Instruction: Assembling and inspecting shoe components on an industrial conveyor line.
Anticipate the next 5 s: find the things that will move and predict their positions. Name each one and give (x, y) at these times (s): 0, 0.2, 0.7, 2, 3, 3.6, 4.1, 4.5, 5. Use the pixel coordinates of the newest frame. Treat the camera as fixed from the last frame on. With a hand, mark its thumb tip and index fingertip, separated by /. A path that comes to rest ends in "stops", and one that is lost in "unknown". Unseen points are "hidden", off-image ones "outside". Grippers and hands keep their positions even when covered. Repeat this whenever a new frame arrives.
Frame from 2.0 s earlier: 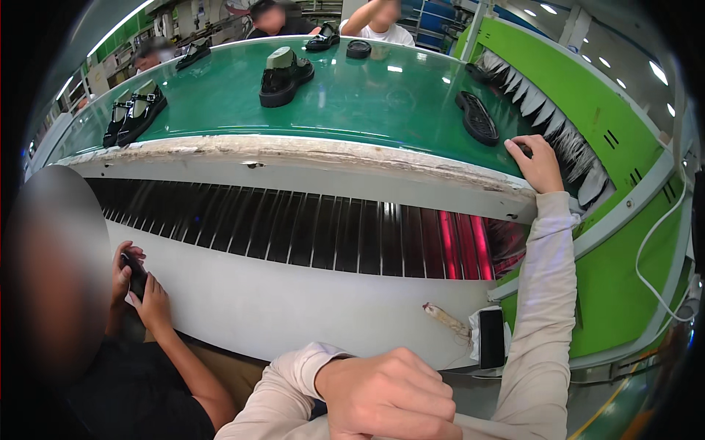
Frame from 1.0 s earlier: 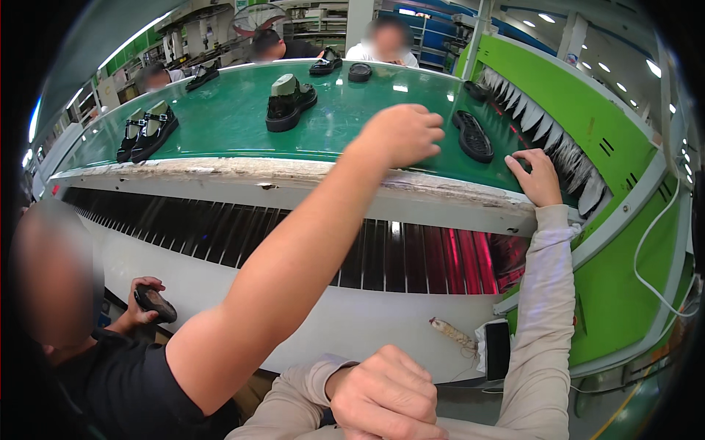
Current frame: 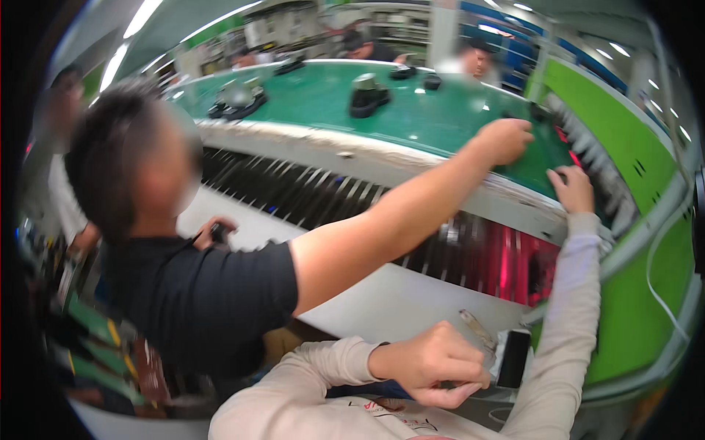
left hand: (472, 382)/(476, 384) (464, 358)/(461, 362) (437, 345)/(436, 345) (434, 346)/(433, 343) (443, 348)/(439, 343) (437, 349)/(435, 347) (427, 347)/(427, 345) (426, 343)/(425, 341) (423, 339)/(421, 338)
right hand: (554, 174)/(560, 175) (564, 176)/(569, 175) (565, 166)/(568, 164) (560, 166)/(564, 167) (542, 184)/(545, 191) (541, 178)/(546, 188) (531, 179)/(535, 185) (527, 176)/(531, 183) (525, 176)/(530, 184)

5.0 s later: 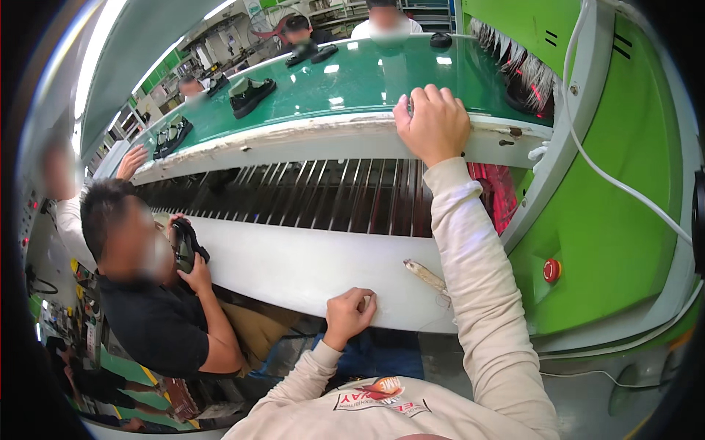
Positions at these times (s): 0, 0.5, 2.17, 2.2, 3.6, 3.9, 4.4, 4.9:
left hand: (372, 297)/(370, 296) (374, 295)/(372, 294) (383, 301)/(380, 300) (383, 301)/(381, 300) (295, 244)/(290, 226) (333, 274)/(335, 269) (334, 273)/(336, 270) (339, 272)/(340, 268)
right hand: (403, 100)/(416, 106) (408, 97)/(421, 104) (432, 95)/(443, 99) (431, 95)/(443, 99) (420, 95)/(432, 97) (427, 93)/(438, 96) (431, 93)/(442, 94) (446, 92)/(457, 91)

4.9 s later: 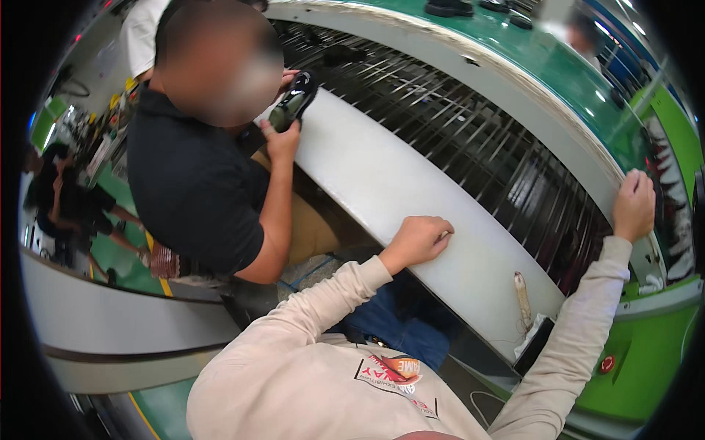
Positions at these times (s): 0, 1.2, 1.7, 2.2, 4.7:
black rubber sole: hidden (647, 127) (626, 135) (629, 152) (629, 152)
left hand: (447, 235)/(449, 232) (448, 241)/(449, 239) (444, 236)/(447, 233) (443, 239)/(447, 237) (292, 332)/(294, 334)
right hand: (633, 171)/(636, 175) (644, 136)/(657, 139) (620, 142)/(633, 143) (667, 205)/(670, 209) (514, 242)/(518, 234)

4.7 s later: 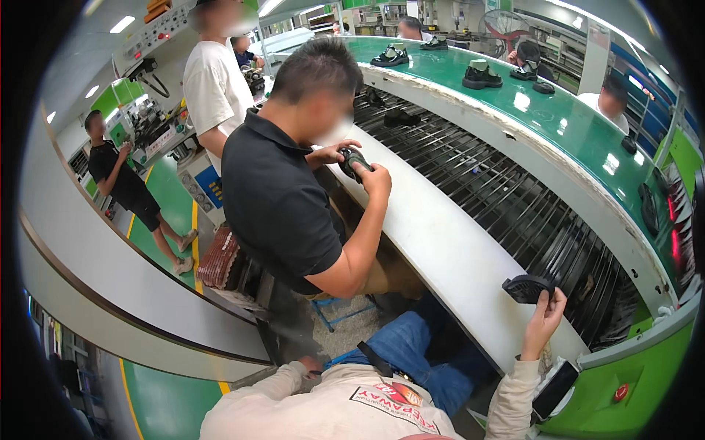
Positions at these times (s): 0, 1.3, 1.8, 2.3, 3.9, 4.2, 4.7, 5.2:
black rubber sole: (529, 289) (481, 287) (487, 295) (492, 296) (497, 289) (499, 293) (501, 288) (507, 278)
glossy black shoe upper on green last: hidden hidden hidden (608, 299) (537, 322) (538, 321) (510, 318) (496, 315)
left hand: (321, 368)/(322, 371) (493, 255)/(491, 258) (498, 268)/(496, 259) (502, 266)/(498, 259) (512, 260)/(512, 259) (513, 272)/(519, 258) (517, 280)/(522, 260) (514, 300)/(521, 265)
right hand: (544, 293)/(548, 287) (564, 278)/(575, 273) (599, 332)/(614, 321) (617, 296)/(615, 290) (524, 335)/(553, 328) (516, 335)/(542, 328) (485, 338)/(517, 325) (468, 339)/(506, 323)

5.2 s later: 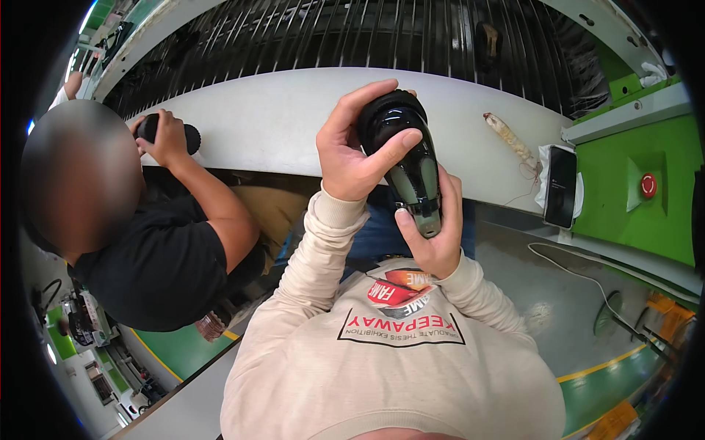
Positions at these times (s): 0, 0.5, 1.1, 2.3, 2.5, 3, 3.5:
black rubber sole: (386, 110) (385, 110) (386, 109) (401, 107) (399, 106) (363, 103) (339, 176)
glossy black shoe upper on green last: (410, 167) (409, 169) (412, 169) (449, 130) (445, 124) (402, 158) (366, 241)
left hand: (417, 136)/(389, 83) (416, 137)/(391, 85) (419, 135)/(396, 88) (403, 135)/(390, 107) (393, 131)/(387, 112) (373, 147)/(346, 104) (321, 204)/(327, 165)
right hand: (401, 213)/(434, 160) (400, 213)/(432, 159) (401, 214)/(436, 160) (468, 155)/(443, 132) (457, 160)/(442, 135) (395, 206)/(430, 143) (373, 212)/(376, 175)

